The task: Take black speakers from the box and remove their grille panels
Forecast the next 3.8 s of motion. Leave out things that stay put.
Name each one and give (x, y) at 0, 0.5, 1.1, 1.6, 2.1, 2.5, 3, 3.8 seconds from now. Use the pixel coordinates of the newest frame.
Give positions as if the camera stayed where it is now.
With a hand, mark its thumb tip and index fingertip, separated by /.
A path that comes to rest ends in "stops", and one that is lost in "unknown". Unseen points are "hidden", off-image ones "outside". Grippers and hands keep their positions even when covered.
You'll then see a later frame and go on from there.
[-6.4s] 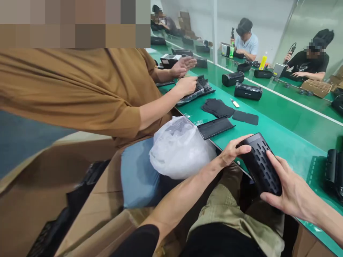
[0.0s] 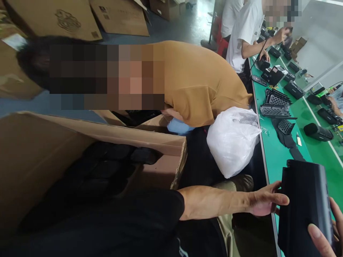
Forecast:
black Merkury speaker: (304, 208) (303, 209) (315, 198) (334, 243) (341, 235) (342, 244) (342, 253) (321, 236)
left hand: (289, 208)/(293, 192) (291, 203)/(293, 190) (306, 193)/(295, 178) (311, 216)/(336, 183) (304, 192)/(311, 192) (324, 251)/(341, 192) (325, 232)/(326, 188) (312, 205)/(310, 179)

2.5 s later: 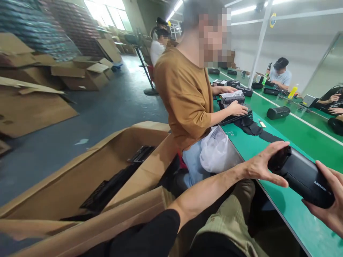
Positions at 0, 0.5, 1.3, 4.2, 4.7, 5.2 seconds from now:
black Merkury speaker: (301, 177) (308, 184) (299, 182) hidden hidden hidden
left hand: (285, 192)/(285, 142) (284, 179)/(280, 146) (277, 165)/(275, 147) (127, 252)/(121, 254) unknown
right hand: (307, 196)/(317, 163) (313, 205)/(339, 173) (317, 192)/(321, 183) unknown

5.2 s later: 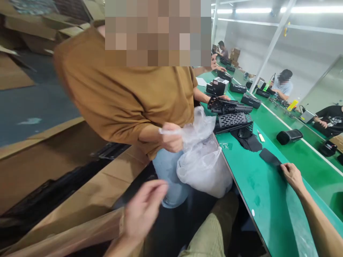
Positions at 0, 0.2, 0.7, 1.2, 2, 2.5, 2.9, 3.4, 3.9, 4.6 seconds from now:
black mesh fabric sheet: (270, 158) (280, 180) (292, 214) (292, 213) (294, 221) (282, 227) (281, 228) (290, 196) (283, 197) (296, 246)
black perforated grille panel: hidden hidden outside outside (320, 225) (289, 194) (289, 194) (289, 194) (284, 194) (291, 245)
right hand: (278, 165)/(282, 169) (282, 190)/(287, 195) outside outside unknown

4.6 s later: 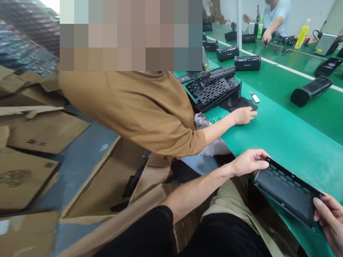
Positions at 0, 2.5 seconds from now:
black mesh fabric sheet: (287, 196) (277, 189)
black perforated grille panel: (288, 193) (279, 188)
left hand: (275, 167)/(269, 162) (263, 152)/(274, 175)
right hand: (314, 197)/(314, 199) (302, 174)/(302, 177)

